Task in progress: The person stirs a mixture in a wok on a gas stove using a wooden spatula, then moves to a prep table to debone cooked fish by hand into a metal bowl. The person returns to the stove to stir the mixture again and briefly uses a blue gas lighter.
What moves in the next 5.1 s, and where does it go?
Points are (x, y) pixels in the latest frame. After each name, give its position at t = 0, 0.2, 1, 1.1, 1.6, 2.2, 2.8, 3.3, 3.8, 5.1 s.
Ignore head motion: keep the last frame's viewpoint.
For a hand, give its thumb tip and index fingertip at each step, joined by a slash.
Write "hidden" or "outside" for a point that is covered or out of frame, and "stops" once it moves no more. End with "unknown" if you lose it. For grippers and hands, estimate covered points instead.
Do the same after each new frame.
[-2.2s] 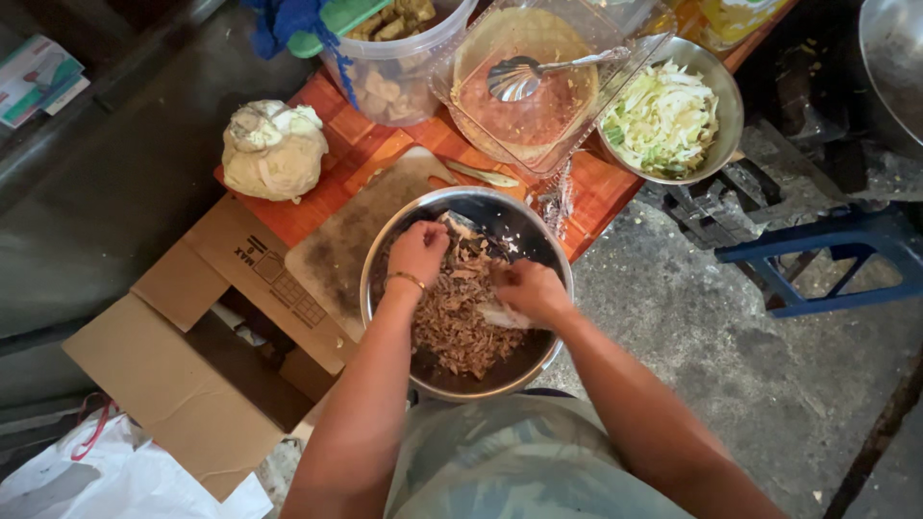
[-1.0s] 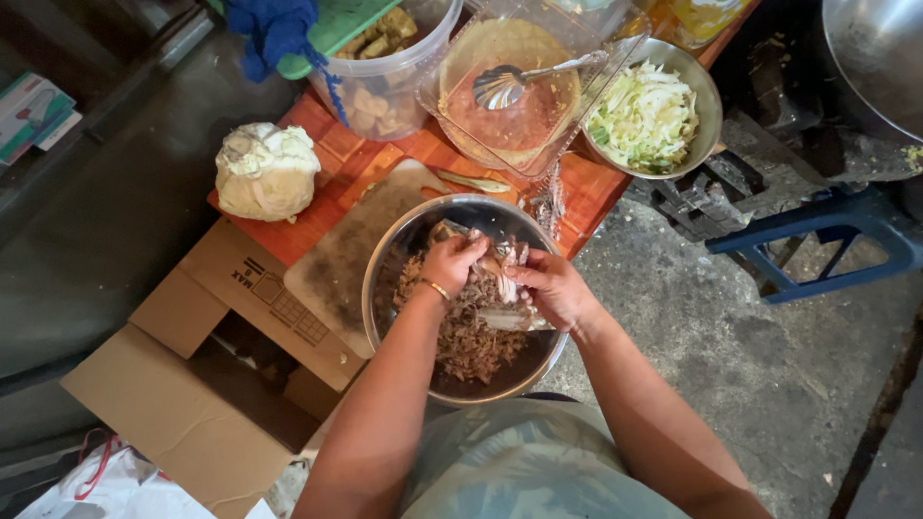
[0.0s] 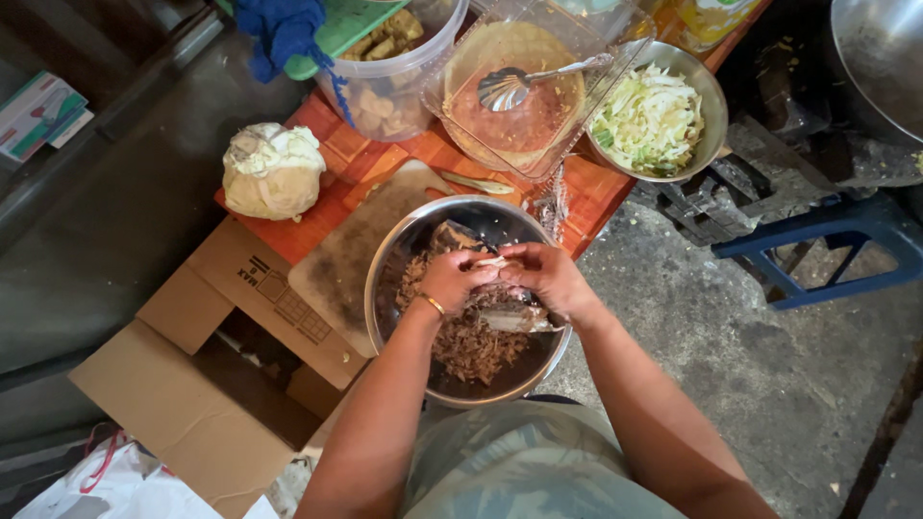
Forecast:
small chunk of cooked fish: (492, 264) (494, 263) (491, 265) (493, 264) (495, 273) (485, 279) (486, 272) (484, 284) (482, 293) hidden
left hand: (492, 273)/(493, 261) (490, 273)/(492, 264) (494, 265)/(491, 269) (498, 266)/(490, 269) (487, 283)/(486, 271) (479, 265)/(484, 275) (480, 270)/(476, 261) (474, 263)/(479, 265) (479, 274)/(483, 274) (473, 275)/(474, 264)
right hand: (503, 275)/(501, 255) (507, 272)/(505, 256) (494, 283)/(502, 257) (499, 276)/(506, 255) (519, 262)/(505, 260) (502, 279)/(494, 270) (491, 288)/(483, 284) (493, 290)/(483, 277) (497, 293)/(487, 287) (506, 274)/(499, 261)

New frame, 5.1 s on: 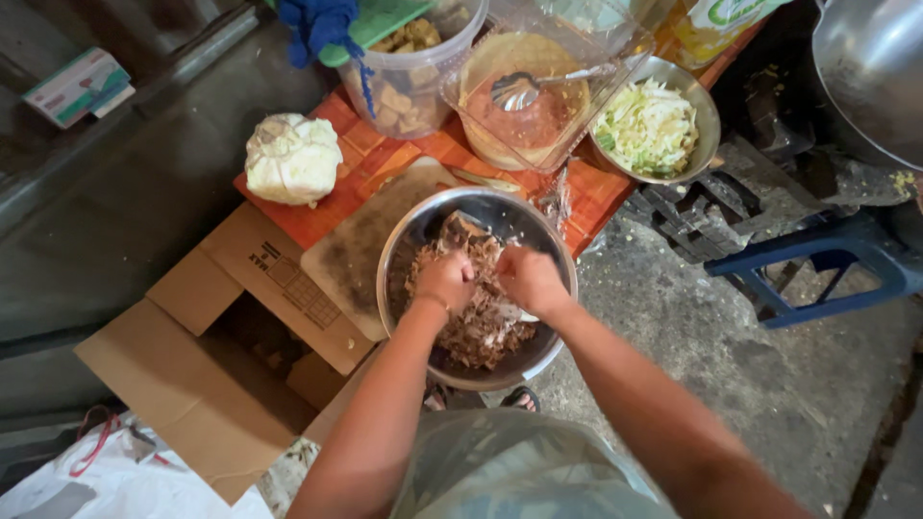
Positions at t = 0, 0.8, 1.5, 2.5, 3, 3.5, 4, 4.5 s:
large pale cooked fish fillet: (516, 311) (516, 311) (508, 303) (520, 268) (519, 266) (511, 253) (527, 251) (512, 254)
left hand: (468, 278)/(469, 267) (475, 268)/(481, 259) (469, 290)/(464, 274) (448, 262)/(439, 270) (454, 243)/(448, 247) (493, 233)/(492, 238) (501, 221)/(500, 219) (498, 242)/(477, 221)
right hand: (503, 276)/(495, 263) (505, 271)/(493, 256) (509, 325)/(508, 283) (520, 257)/(529, 260) (518, 247)/(514, 250) (530, 225)/(505, 240) (531, 237)/(510, 240) (545, 258)/(547, 240)

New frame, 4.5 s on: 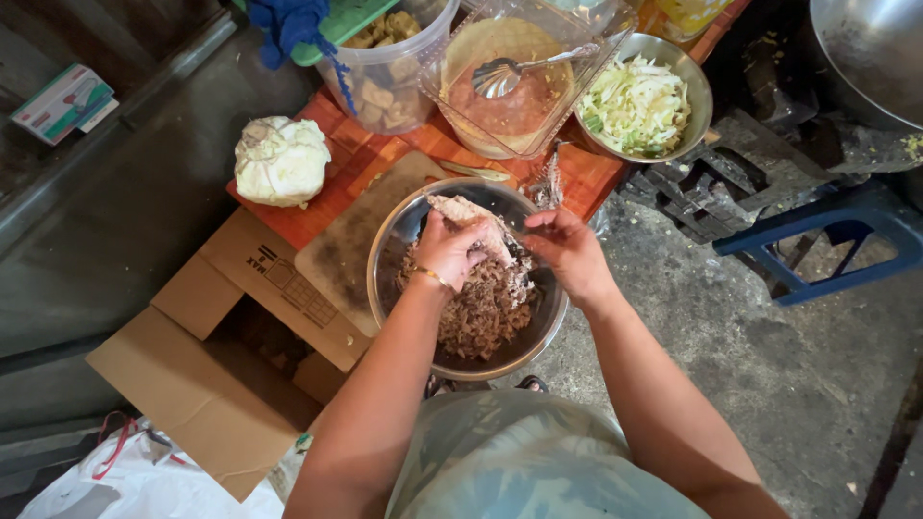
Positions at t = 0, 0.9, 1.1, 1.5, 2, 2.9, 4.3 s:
large pale cooked fish fillet: (475, 226) (460, 216) (437, 212) (414, 203) (411, 195) (399, 219) (432, 229)
left hand: (483, 226)/(464, 207) (469, 218)/(454, 208) (445, 212)/(432, 202) (421, 200)/(409, 191) (413, 190)/(406, 185) (408, 216)/(401, 205) (432, 218)/(432, 226)
right hand: (525, 240)/(528, 223) (488, 242)/(492, 237) (470, 232)/(470, 233) (447, 219)/(449, 222) (454, 202)/(455, 203) (517, 169)/(525, 173) (431, 251)/(445, 238)

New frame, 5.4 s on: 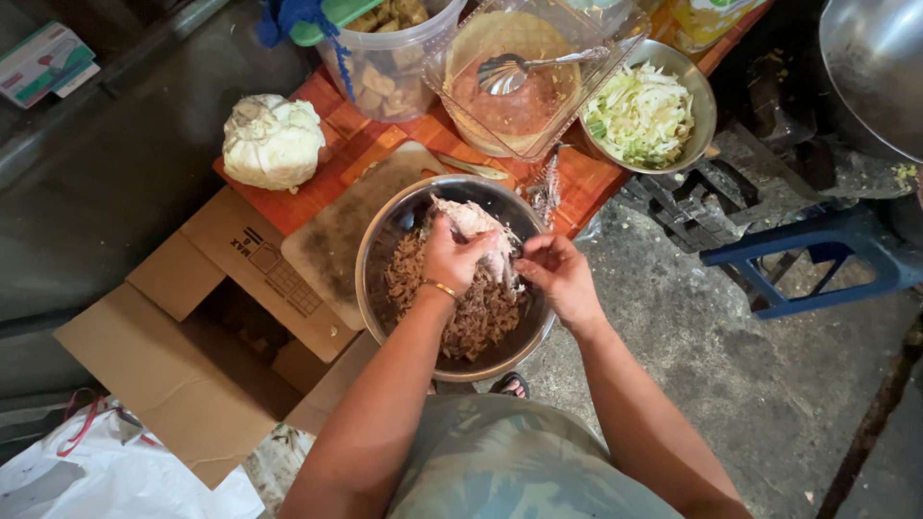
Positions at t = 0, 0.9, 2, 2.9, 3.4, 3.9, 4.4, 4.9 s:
large pale cooked fish fillet: (479, 232) (494, 223) (493, 230) (483, 226) (447, 240) (440, 263) (460, 246) (478, 216)
left hand: (493, 237)/(475, 218) (511, 239)/(473, 209) (507, 248)/(478, 218) (506, 244)/(480, 224) (467, 255)/(457, 245) (434, 249)/(432, 260) (454, 233)/(453, 242) (479, 214)/(472, 217)
right hand: (518, 264)/(526, 248) (524, 250)/(525, 249) (519, 252)/(524, 250) (513, 257)/(513, 257) (556, 204)/(563, 206) (558, 187)/(563, 193) (538, 186)/(535, 180) (483, 242)/(494, 236)

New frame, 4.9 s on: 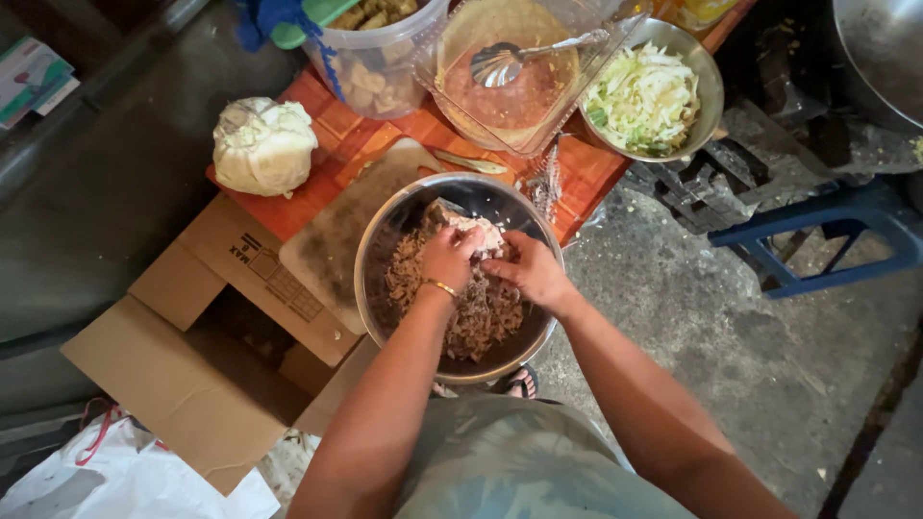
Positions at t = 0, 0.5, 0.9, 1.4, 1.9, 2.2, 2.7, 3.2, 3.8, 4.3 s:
large pale cooked fish fillet: (477, 236) (485, 233) (486, 235) (489, 241) (491, 238) (472, 250) (469, 242) (471, 253) (467, 261) (462, 270)
left hand: (479, 233)/(472, 236) (488, 230)/(469, 232) (479, 236)/(475, 224) (489, 233)/(480, 234) (497, 234)/(481, 232) (442, 219)/(460, 226) (471, 240)/(474, 239) (468, 236)/(459, 241) (460, 258)/(459, 263) (459, 269)/(455, 256)
right hand: (483, 266)/(494, 257) (508, 239)/(512, 231) (507, 252)/(503, 220) (490, 262)/(491, 231) (494, 243)/(492, 237) (487, 259)/(495, 227) (486, 254)/(490, 231) (482, 261)/(472, 239) (471, 262)/(465, 259) (474, 292)/(462, 264)

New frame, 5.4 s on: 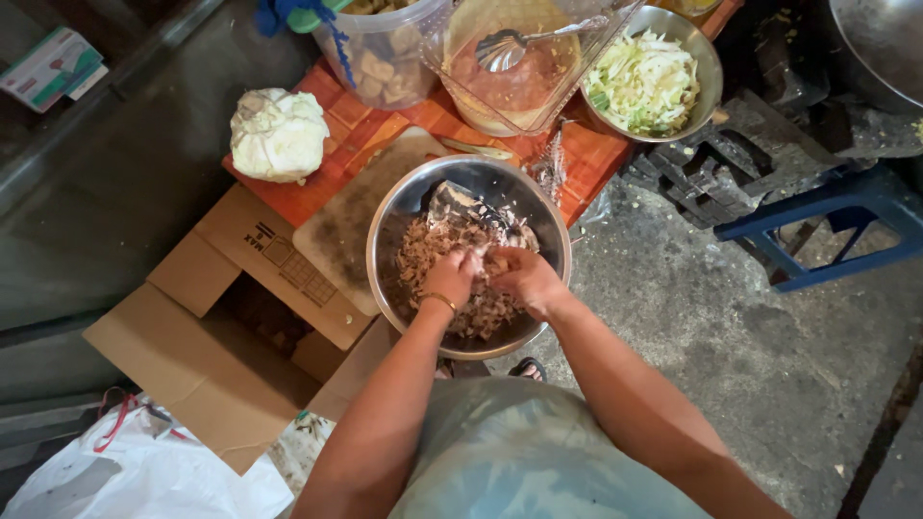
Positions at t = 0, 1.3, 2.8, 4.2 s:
large pale cooked fish fillet: (480, 265) (495, 247) hidden hidden
left hand: (478, 258)/(469, 257) (491, 251)/(485, 242) (483, 232)/(482, 229) (474, 233)/(468, 244)
right hand: (492, 278)/(488, 253) (502, 255)/(508, 237) (500, 259)/(500, 258) (518, 234)/(523, 236)

